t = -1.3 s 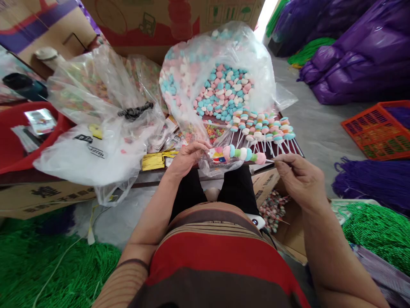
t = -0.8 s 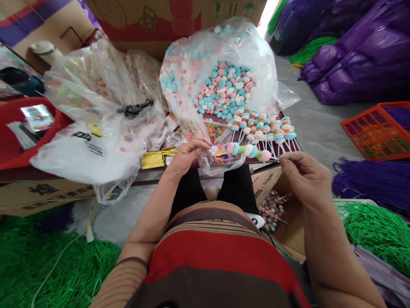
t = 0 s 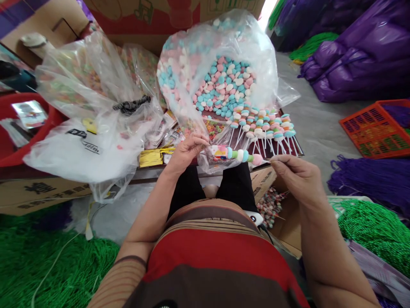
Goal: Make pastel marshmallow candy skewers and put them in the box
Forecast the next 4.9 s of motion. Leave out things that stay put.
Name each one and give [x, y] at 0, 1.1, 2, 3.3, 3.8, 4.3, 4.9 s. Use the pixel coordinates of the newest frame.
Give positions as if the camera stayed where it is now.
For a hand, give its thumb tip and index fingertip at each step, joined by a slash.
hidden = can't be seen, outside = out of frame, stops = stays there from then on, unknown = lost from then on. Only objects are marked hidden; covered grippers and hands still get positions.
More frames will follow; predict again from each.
pastel marshmallow skewer: [240, 156] [240, 160] [221, 152] [214, 151] [206, 144] [214, 133] [200, 138]
clear printed candy wrapper: [215, 153] [214, 160] hidden [201, 135] [198, 133] [210, 126] [199, 136]
left hand: [205, 146]/[209, 147] [203, 131]/[232, 153] unknown
right hand: [270, 160]/[266, 161] [258, 164]/[254, 166] [239, 167]/[234, 168] [232, 169]/[230, 172] [226, 172]/[224, 174] [228, 168]/[223, 170] [223, 167]/[216, 174]

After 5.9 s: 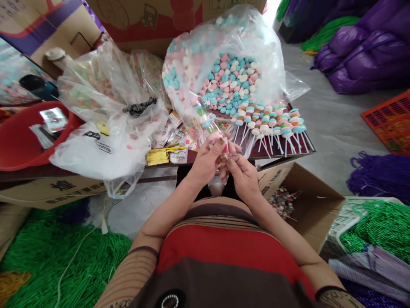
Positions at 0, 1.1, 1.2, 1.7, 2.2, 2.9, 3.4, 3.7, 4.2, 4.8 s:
pastel marshmallow skewer: [208, 122] [217, 124] [210, 128] [210, 130] [250, 144] [189, 126] [143, 128] [145, 128] [179, 125] [195, 128]
clear printed candy wrapper: [208, 122] [217, 127] [210, 129] [213, 133] [249, 144] [189, 126] [143, 128] [145, 128] [179, 125] [195, 128]
gold twist tie: hidden hidden hidden hidden hidden hidden hidden [184, 133] [182, 142] [187, 145]
left hand: [224, 136]/[230, 137] [211, 136]/[219, 136] [219, 133]/[226, 133] [222, 150]/[230, 155] [236, 164]/[237, 166] [187, 143]/[188, 150] [151, 136]/[159, 147] [153, 136]/[160, 147] [184, 144]/[183, 146] [188, 143]/[189, 156]
right hand: [228, 158]/[223, 164] [229, 160]/[220, 154] [226, 162]/[218, 155] [230, 160]/[226, 160] [228, 145]/[234, 146] [192, 139]/[191, 132] [177, 142]/[180, 146] [187, 133]/[187, 137] [190, 142]/[191, 148] [187, 145]/[194, 149]

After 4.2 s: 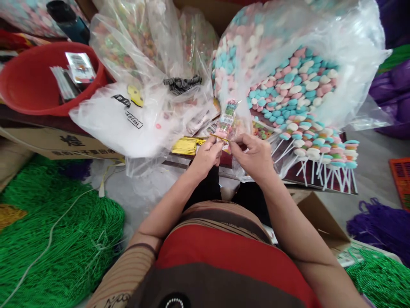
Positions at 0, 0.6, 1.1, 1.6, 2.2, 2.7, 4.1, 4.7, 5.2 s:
pastel marshmallow skewer: [227, 119] [251, 130] [251, 132] [237, 123] [241, 131] [250, 148] hidden hidden hidden
clear printed candy wrapper: [227, 119] [251, 130] [251, 132] [237, 123] [241, 131] [249, 143] hidden hidden hidden
gold twist tie: [222, 139] [231, 146] [235, 153] [232, 145] [229, 149] hidden hidden hidden hidden
left hand: [224, 142]/[223, 144] [232, 144]/[233, 161] [235, 148]/[236, 163] [227, 133]/[229, 155] [232, 149]/[228, 148] [233, 148]/[248, 180] [213, 144]/[220, 140] [214, 129]/[212, 129] [210, 126]/[213, 128]
right hand: [233, 143]/[230, 149] [234, 147]/[236, 152] [234, 149]/[232, 151] [235, 144]/[232, 148] [233, 153]/[231, 159] [256, 147]/[250, 153] unknown

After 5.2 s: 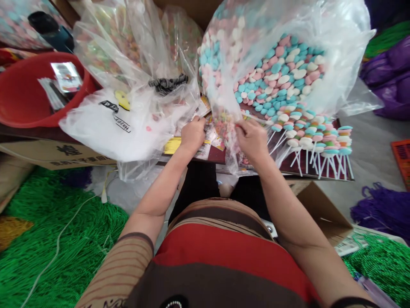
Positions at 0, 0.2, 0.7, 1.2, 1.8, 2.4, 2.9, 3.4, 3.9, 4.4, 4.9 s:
pastel marshmallow skewer: hidden hidden hidden hidden hidden [290, 114] [291, 113] [291, 140] [281, 158] [284, 164] [272, 157]
clear printed candy wrapper: hidden [208, 132] [215, 133] [231, 148] [239, 154] [239, 146] [240, 141] [230, 140] [237, 150] [240, 155] [246, 148]
left hand: [200, 125]/[205, 126] [198, 123]/[202, 126] [206, 140]/[210, 137] [238, 149]/[227, 153] [241, 150]/[230, 161] [231, 140]/[225, 150] [231, 136]/[224, 143] [219, 134]/[216, 140] [225, 141]/[224, 148] [232, 143]/[227, 151] [222, 130]/[244, 148]
right hand: [235, 127]/[229, 125] [253, 124]/[249, 121] [234, 126]/[231, 120] [241, 142]/[239, 134] [251, 145]/[251, 158] [274, 130]/[267, 137] [278, 130]/[273, 137] [300, 161]/[296, 155] [308, 168]/[302, 166] [314, 170]/[307, 170] [293, 174]/[289, 173]

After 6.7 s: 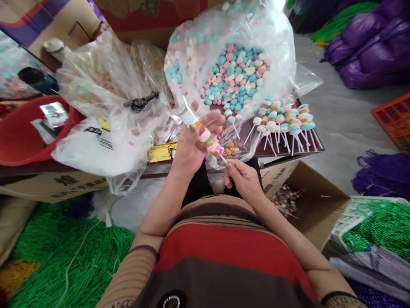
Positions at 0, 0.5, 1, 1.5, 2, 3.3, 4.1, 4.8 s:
pastel marshmallow skewer: [202, 133] [214, 124] [211, 126] [211, 128] [233, 149] [192, 134] [150, 127] [166, 125]
clear printed candy wrapper: [201, 132] [214, 125] [213, 128] [213, 130] [233, 150] [192, 134] [150, 127] [166, 125]
left hand: [200, 129]/[209, 121] [229, 142]/[228, 142] [230, 154]/[223, 162] [236, 142]/[236, 139] [241, 174]/[242, 181] [189, 148]/[183, 156] [156, 134]/[163, 145] [170, 135]/[173, 146]
right hand: [227, 163]/[219, 166] [229, 157]/[224, 162] [233, 156]/[228, 160] [227, 163]/[222, 168] [257, 162]/[244, 145] [184, 140]/[188, 140] [187, 137]/[189, 144] [180, 138]/[181, 141]

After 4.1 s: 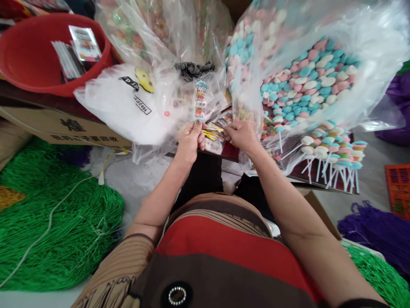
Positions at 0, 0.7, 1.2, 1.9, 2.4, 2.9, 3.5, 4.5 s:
pastel marshmallow skewer: [201, 101] [218, 105] [233, 112] [262, 125] [260, 117] [249, 117] [242, 157] [243, 122]
clear printed candy wrapper: [201, 101] [218, 105] [233, 112] [262, 125] [260, 117] [249, 117] [245, 148] [244, 124]
gold twist tie: [219, 127] [218, 129] [223, 129] [242, 148] [243, 140] [243, 137] hidden hidden
left hand: [204, 112]/[204, 128] [218, 120]/[214, 132] unknown
right hand: [224, 127]/[224, 135] [226, 126]/[225, 131] [230, 133]/[228, 137] [243, 146]/[240, 146] [245, 139]/[245, 144] [241, 139]/[241, 146] [254, 133]/[252, 141] [251, 141]/[248, 147]

